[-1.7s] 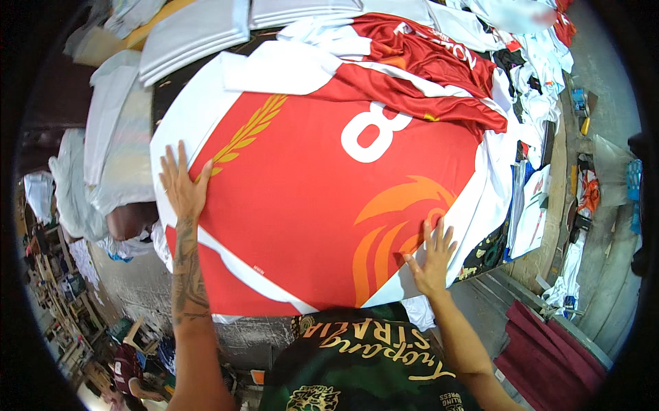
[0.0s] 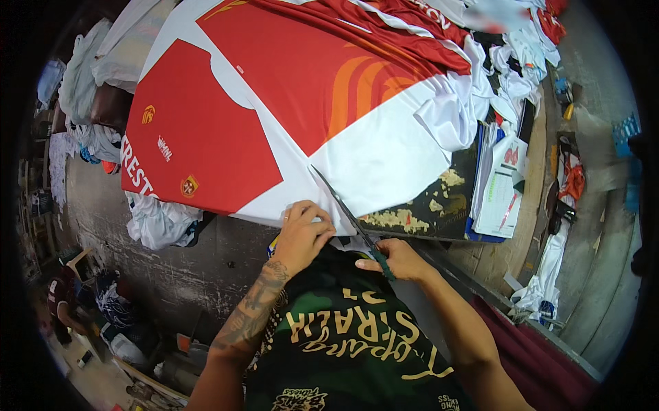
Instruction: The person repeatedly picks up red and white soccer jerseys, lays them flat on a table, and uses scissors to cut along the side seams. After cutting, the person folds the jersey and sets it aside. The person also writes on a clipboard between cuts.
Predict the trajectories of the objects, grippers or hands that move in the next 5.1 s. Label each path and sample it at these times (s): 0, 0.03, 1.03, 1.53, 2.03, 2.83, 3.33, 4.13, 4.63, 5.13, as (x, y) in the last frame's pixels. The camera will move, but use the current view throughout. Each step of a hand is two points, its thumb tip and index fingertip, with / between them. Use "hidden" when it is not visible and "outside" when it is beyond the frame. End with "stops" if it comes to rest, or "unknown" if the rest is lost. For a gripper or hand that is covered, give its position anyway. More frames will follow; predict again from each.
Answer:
red and white printed jersey fabric sheet: (304, 103) (302, 103) (292, 103) (294, 109) (255, 64) (344, 59) (344, 59) (286, 75) (318, 83) (336, 87)
smaller red and white jersey panel: hidden hidden hidden hidden hidden (198, 146) (190, 188) (530, 76) (504, 12) (504, 12)
large green-handled scissors: (358, 228) (358, 226) (266, 104) (247, 73) (225, 49) (176, 11) (462, 204) hidden hidden hidden
left hand: (329, 234)/(330, 229) (330, 235)/(331, 230) (326, 230)/(331, 226) (336, 217)/(344, 221) (172, 71)/(152, 62) (220, 136)/(189, 112) (304, 183)/(292, 195) (167, 229)/(155, 225) (166, 132)/(149, 121) (211, 53)/(195, 45)
right hand: (362, 269)/(382, 269) (360, 266)/(380, 267) (271, 154)/(307, 166) (253, 114)/(288, 123) (228, 89)/(264, 102) (192, 39)/(220, 45) (449, 218)/(460, 218) unknown

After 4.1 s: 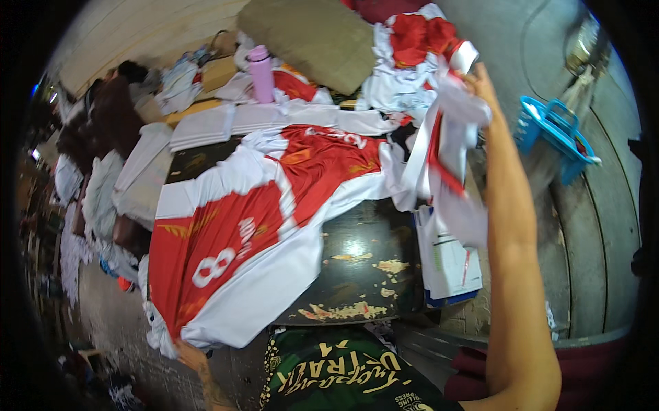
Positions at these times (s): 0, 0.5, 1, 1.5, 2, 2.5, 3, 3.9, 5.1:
red and white printed jersey fabric sheet: (263, 221) (282, 226) (290, 229) (316, 221) stops
smaller red and white jersey panel: (448, 144) (404, 104) stops
stapled job order papers: (450, 257) (450, 257) (450, 257) (450, 257) (435, 242) (406, 240) (422, 238) (410, 229) (373, 258)
red pen: (465, 267) (465, 267) (465, 267) (474, 254) (472, 243) (462, 253) (468, 235) (465, 246) (423, 267)
left hand: (185, 340)/(174, 336) (179, 266)/(165, 256) (205, 207)/(192, 200) (378, 256)/(376, 231) (411, 227)/(407, 225) (372, 215)/(364, 216) (403, 235)/(399, 219) (374, 208)/(381, 217) (346, 241)/(332, 235)
right hand: (455, 68)/(461, 57) (312, 279)/(316, 251) (392, 254)/(398, 255) (466, 260)/(467, 264) (468, 249)/(473, 249) (449, 259)/(464, 252) (469, 243)/(472, 239) (452, 253)/(463, 243) (413, 273)/(408, 279)

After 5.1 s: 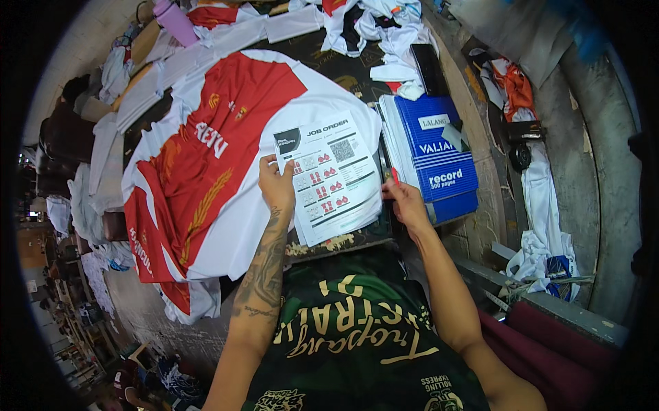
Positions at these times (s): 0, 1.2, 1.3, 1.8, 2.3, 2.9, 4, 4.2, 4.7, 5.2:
stapled job order papers: (327, 175) (307, 175) (302, 168) (309, 170) (306, 172) (308, 169) (315, 173) (314, 173) (310, 171) (304, 173)
red pen: (395, 177) (393, 201) (399, 184) (383, 160) (397, 201) (397, 201) (402, 188) (401, 187) (401, 181) (390, 207)
left hand: (292, 160)/(278, 157) (187, 162)/(180, 151) (179, 167)/(162, 153) (200, 148)/(195, 148) (178, 154)/(173, 154) (186, 154)/(175, 145) (350, 239)/(342, 214) (356, 241)/(345, 210) (352, 231)/(350, 203) (187, 179)/(173, 165)
right hand: (386, 186)/(382, 194) (398, 203)/(402, 206) (394, 190)/(400, 197) (362, 173)/(378, 170) (389, 208)/(401, 212) (391, 208)/(402, 215) (388, 198)/(391, 212) (386, 197)/(388, 210) (383, 192)/(386, 204) (390, 211)/(397, 212)

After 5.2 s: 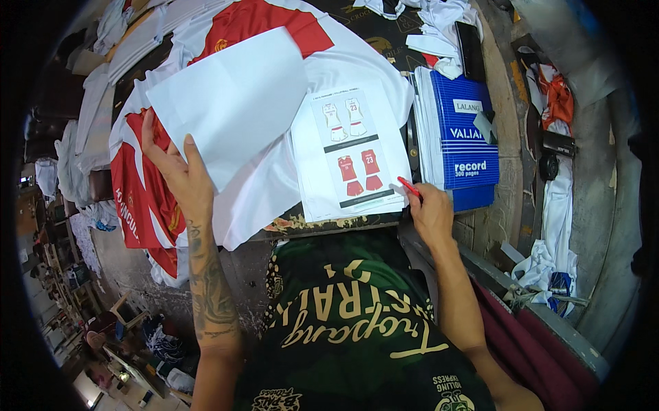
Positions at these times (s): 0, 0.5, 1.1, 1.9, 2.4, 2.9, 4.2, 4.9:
red pen: (409, 187) (417, 140) (403, 185) (408, 184) (409, 182) (405, 186) (420, 152) (413, 168)
left hand: (182, 137)/(166, 119) (281, 127)/(266, 119) (196, 97)/(185, 78) (218, 89)/(185, 60) (231, 99)/(205, 67) (233, 104)/(236, 92) (234, 89)/(220, 69) (246, 106)/(248, 88)
right hand: (409, 192)/(415, 194) (390, 149)/(403, 154) (403, 189)/(413, 192) (397, 194)/(414, 201) (397, 192)/(412, 200) (406, 190)/(413, 192) (396, 165)/(410, 164) (405, 172)/(411, 183)

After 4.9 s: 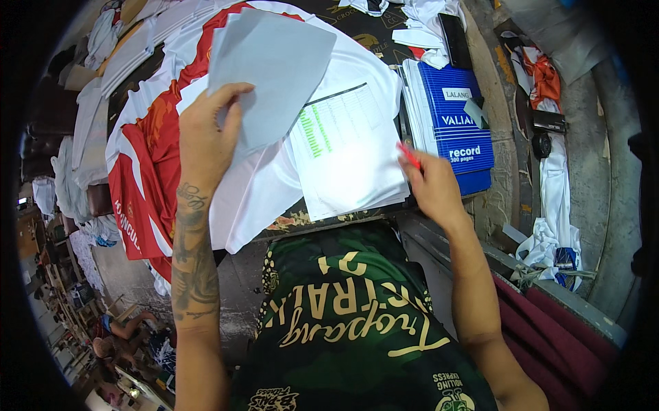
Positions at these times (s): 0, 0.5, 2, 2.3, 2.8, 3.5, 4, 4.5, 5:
stapled job order papers: (324, 128) (317, 137) (332, 141) (331, 138) (331, 136) (325, 130) (323, 139) (314, 134) (308, 116)
red pen: (409, 156) (405, 127) (416, 170) (411, 171) (412, 169) (412, 172) (418, 192) (417, 179) (422, 175)
left hand: (242, 104)/(244, 88) (288, 111)/(267, 109) (233, 91)/(216, 69) (227, 84)/(212, 56) (213, 76)/(185, 43) (194, 65)/(187, 54) (262, 142)/(260, 119) (285, 155)/(283, 126) (252, 97)/(255, 71)
right hand: (401, 161)/(408, 171) (395, 128)/(388, 141) (400, 178)/(414, 187) (395, 181)/(414, 190) (396, 180)/(414, 187) (397, 182)/(414, 187) (401, 195)/(415, 204) (400, 186)/(416, 190) (403, 182)/(419, 178)

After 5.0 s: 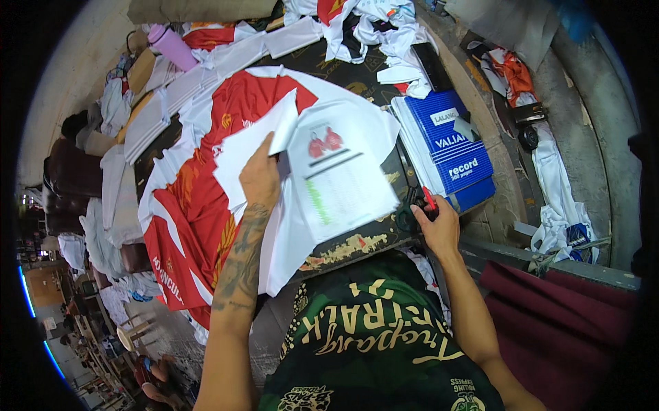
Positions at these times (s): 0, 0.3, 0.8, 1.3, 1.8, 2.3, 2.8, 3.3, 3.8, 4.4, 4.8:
red and white printed jersey fabric sheet: (211, 190) (211, 190) (211, 190) (211, 190) (211, 190) (240, 172) (135, 247) (139, 215) (177, 182) (186, 219) (164, 265)
large green-handled scissors: (410, 190) (410, 190) (410, 190) (410, 190) (410, 190) (410, 190) (410, 190) (410, 190) (420, 190) (430, 190) (435, 274)
stapled job order papers: (319, 170) (313, 135) (393, 193) (431, 151) (448, 141) (440, 140) stops
red pen: (428, 198) (404, 146) (436, 170) (481, 103) (476, 77) (468, 132) hidden hidden hidden hidden hidden
small grey-green paperweight shard: (464, 128) (464, 128) (464, 128) (471, 102) (463, 75) hidden hidden hidden hidden hidden hidden
left hand: (270, 158)/(268, 135) (240, 125)/(252, 111) (347, 196)/(338, 176) (381, 158)/(372, 141) (423, 151)/(402, 148) (249, 243)/(222, 239) (194, 263)/(175, 263) (179, 249)/(161, 239) (178, 145)/(163, 139) (332, 287)/(330, 263) (301, 272)/(300, 270)
right hand: (413, 208)/(427, 201) (380, 165)/(397, 137) (415, 179)/(416, 173) (476, 110)/(480, 111) (470, 82)/(477, 82) (457, 136)/(464, 124) (314, 238)/(309, 205) (293, 275)/(301, 241) (303, 136)/(312, 105) (425, 214)/(434, 199) (423, 291)/(429, 277)

